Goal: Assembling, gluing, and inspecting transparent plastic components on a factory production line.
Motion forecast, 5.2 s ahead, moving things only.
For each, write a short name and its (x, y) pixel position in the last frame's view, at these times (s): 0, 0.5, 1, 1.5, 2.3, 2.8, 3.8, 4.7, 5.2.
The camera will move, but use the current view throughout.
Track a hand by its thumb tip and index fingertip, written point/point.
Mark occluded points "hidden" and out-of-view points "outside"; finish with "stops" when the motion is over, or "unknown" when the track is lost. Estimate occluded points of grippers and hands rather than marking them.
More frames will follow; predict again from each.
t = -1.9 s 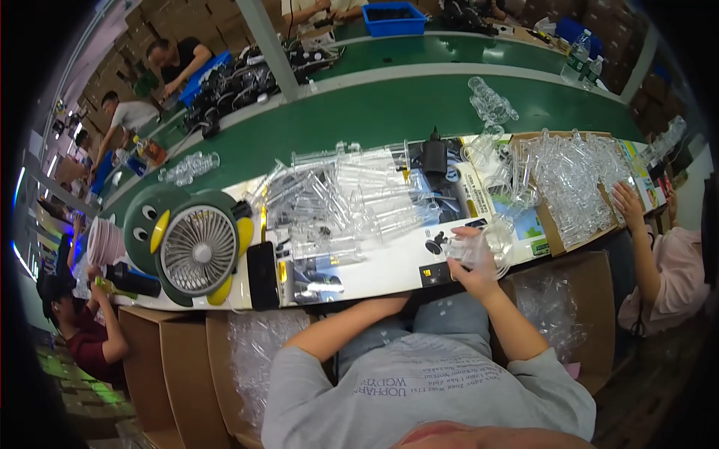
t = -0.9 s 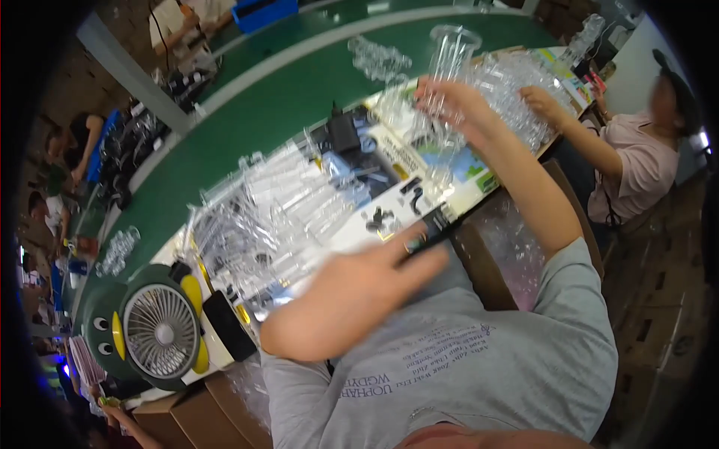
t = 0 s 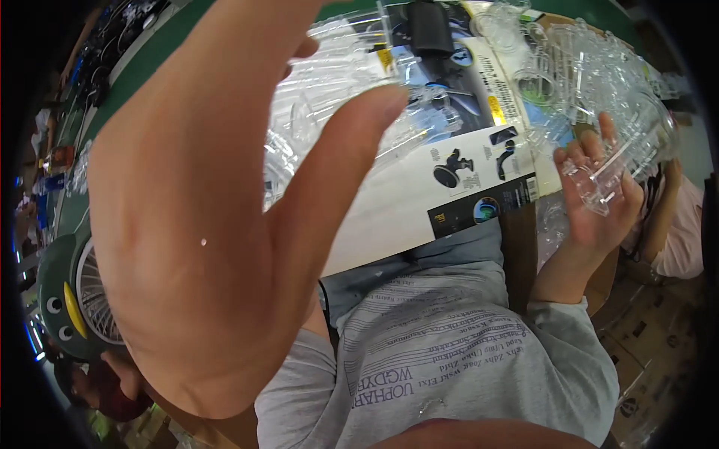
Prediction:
clear plastic stand with round base: (618, 157) outside outside outside hidden outside outside (305, 245) (296, 268)
clear plastic rocket body: outside outside outside hidden (90, 82) (78, 110) (81, 176) (130, 303) (131, 312)
left hand: (365, 105)/(405, 3) (316, 96)/outside (313, 109)/(327, 22) unknown
right hand: (628, 183)/(591, 109) outside outside unknown

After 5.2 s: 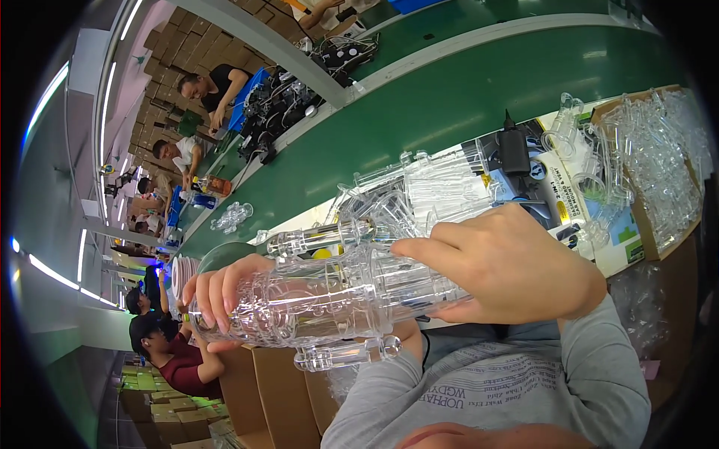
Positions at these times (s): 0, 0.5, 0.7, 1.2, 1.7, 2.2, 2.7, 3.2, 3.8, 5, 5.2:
clear plastic stand with round base: (418, 283) (417, 283) (415, 280) (377, 288) hidden hidden hidden (303, 97) (411, 85) (397, 110) (397, 110)
clear plastic rocket body: (297, 301) (296, 303) (299, 301) (287, 324) (305, 327) (276, 285) (238, 220) (201, 133) (371, 108) (350, 131) (350, 131)
pink paper sheet: (649, 369) (649, 369) (649, 369) (649, 369) (649, 369) (649, 369) (649, 369) (649, 369) (625, 379) (650, 350) (644, 364)
left hand: (213, 357)/(179, 302) (214, 359)/(182, 307) (217, 361)/(182, 307) (224, 375)/(186, 322) (243, 322)/(208, 267) (305, 240)/(260, 179) (308, 171)/(247, 115) (199, 88)/(194, 59) (418, 99)/(420, 68) (622, 350)/(660, 327) (636, 361)/(667, 337)
right hand: (449, 312)/(410, 249) (451, 309)/(409, 249) (447, 304)/(403, 244) (427, 312)/(368, 266) (386, 329)/(375, 306) (385, 353)/(398, 330) (398, 322)/(407, 283) (582, 326)/(594, 311) (652, 364)/(658, 361) (658, 346)/(659, 339) (646, 350)/(649, 339)

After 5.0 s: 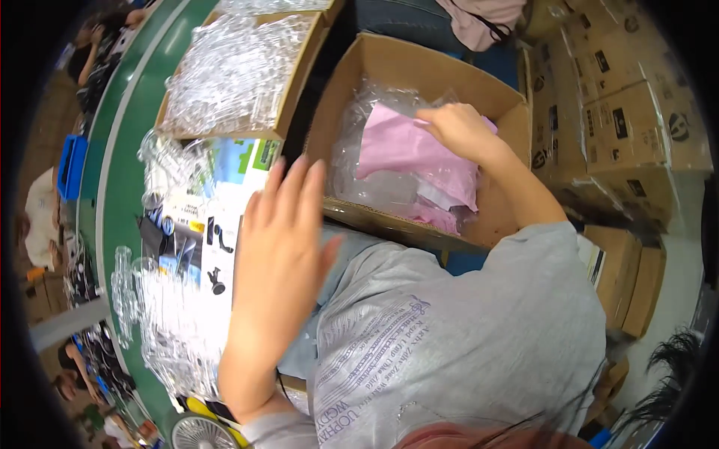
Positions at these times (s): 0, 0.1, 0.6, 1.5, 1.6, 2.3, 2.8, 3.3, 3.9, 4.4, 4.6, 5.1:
pink paper sheet: (410, 152) (407, 176) (335, 209) (310, 243) (291, 260) (303, 300) (266, 261) (215, 282) (224, 321) (221, 342) (225, 351) (249, 362)
torn pink paper scrap: hidden hidden hidden (406, 131) (428, 140) (408, 167) stops
clear plastic stand with round base: hidden hidden hidden hidden hidden hidden hidden hidden (197, 294) (192, 304) (197, 316) (198, 322)
left hand: (316, 241)/(311, 176) (380, 198)/(371, 141) (378, 220)/(389, 204) (259, 255)/(267, 251) (240, 274)/(244, 259) (307, 332)/(293, 328) (318, 293)/(310, 277) (271, 359)/(263, 353) (229, 376)/(213, 377) (221, 374)/(204, 376) stops
right hand: (428, 130)/(423, 125) (411, 154)/(401, 147) (402, 199)/(402, 195) (399, 88)/(411, 88) (432, 94)/(443, 95) (318, 248)/(297, 247) (297, 257)/(276, 249) (260, 260)/(224, 260) (258, 312)/(227, 313) (248, 339)/(223, 339) (248, 351)/(225, 351) (271, 373)/(256, 377)

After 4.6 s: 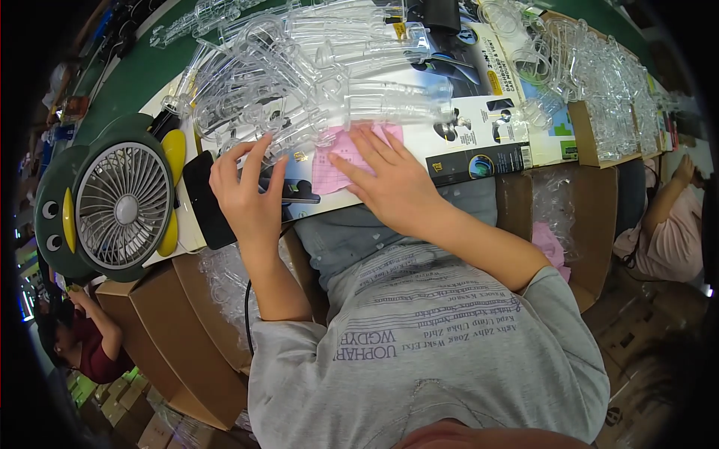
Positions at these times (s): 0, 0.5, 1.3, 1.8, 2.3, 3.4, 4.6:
pink paper sheet: (348, 158) (324, 191) (465, 165) (420, 169) (316, 202) (408, 169) (572, 205)
right hand: (351, 187)/(334, 154) (332, 229)/(314, 213) (472, 188)/(475, 186) (438, 195)/(441, 191) (350, 228)/(338, 215) (428, 203)/(423, 191) (579, 245)/(564, 241)

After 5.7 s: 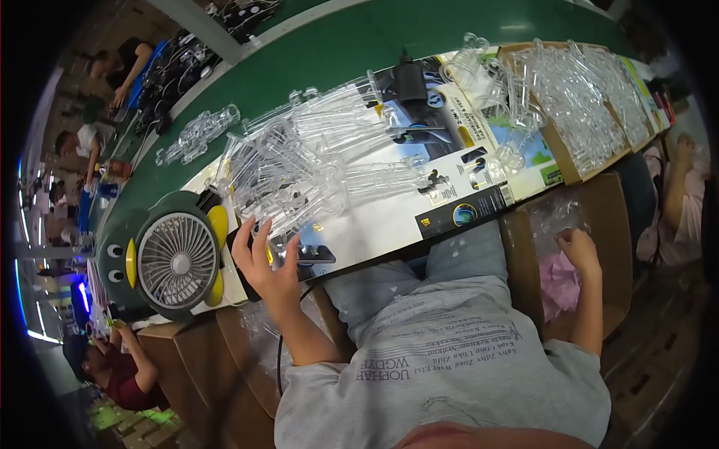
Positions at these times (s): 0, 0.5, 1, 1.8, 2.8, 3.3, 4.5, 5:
clear plastic stand with round base: hidden hidden hidden (288, 156) (145, 184) (197, 90) (291, 57) (284, 59)
black glue bottle: (409, 81) (409, 81) (409, 81) (409, 81) (410, 82) (418, 79) (482, 14) (483, 12)
left hand: (293, 238)/(269, 223) (300, 236)/(292, 226) (239, 309)/(238, 293) (265, 232)/(253, 212) (105, 224)/(98, 154) (194, 93)/(160, 57) (325, 55)/(290, 29) (322, 56)/(287, 30)
right hand: (559, 244)/(561, 235) (498, 233)/(490, 218) (446, 202)/(436, 180) (323, 176)/(310, 165) (419, 82)/(405, 80) (427, 80)/(407, 74) (457, 9)/outside (459, 4)/outside

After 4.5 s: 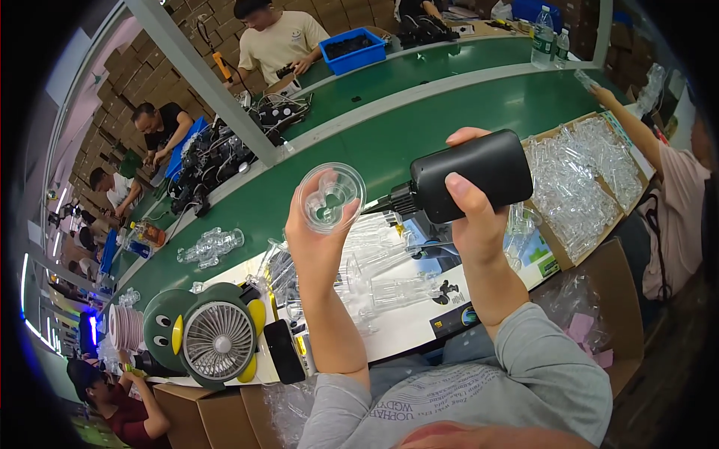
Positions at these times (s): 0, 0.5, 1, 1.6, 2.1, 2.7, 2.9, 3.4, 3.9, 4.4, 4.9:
clear plastic stand with round base: (330, 200) (326, 205) (329, 207) (330, 211) (333, 213) (333, 212) (331, 211) (328, 211) (330, 226) (332, 246) (334, 261)
black glue bottle: (470, 176) (468, 179) (467, 176) (474, 174) (481, 168) (481, 165) (481, 166) (478, 171) (483, 175) (487, 183) (485, 184)
left hand: (357, 201)/(328, 174) (355, 205)/(327, 178) (357, 206)/(326, 179) (350, 209)/(321, 177) (353, 212)/(315, 188) (339, 228)/(308, 191) (333, 230)/(300, 192) (323, 224)/(297, 189) (314, 232)/(306, 197) (313, 246)/(316, 210) (317, 261)/(323, 222)
right hand: (450, 182)/(459, 137) (451, 180)/(458, 138) (451, 177)/(457, 137) (458, 176)/(466, 134) (464, 169)/(471, 129) (464, 166)/(473, 128) (462, 169)/(472, 129) (460, 173)/(469, 134) (465, 180)/(472, 137) (467, 191)/(466, 142) (466, 192)/(462, 145)

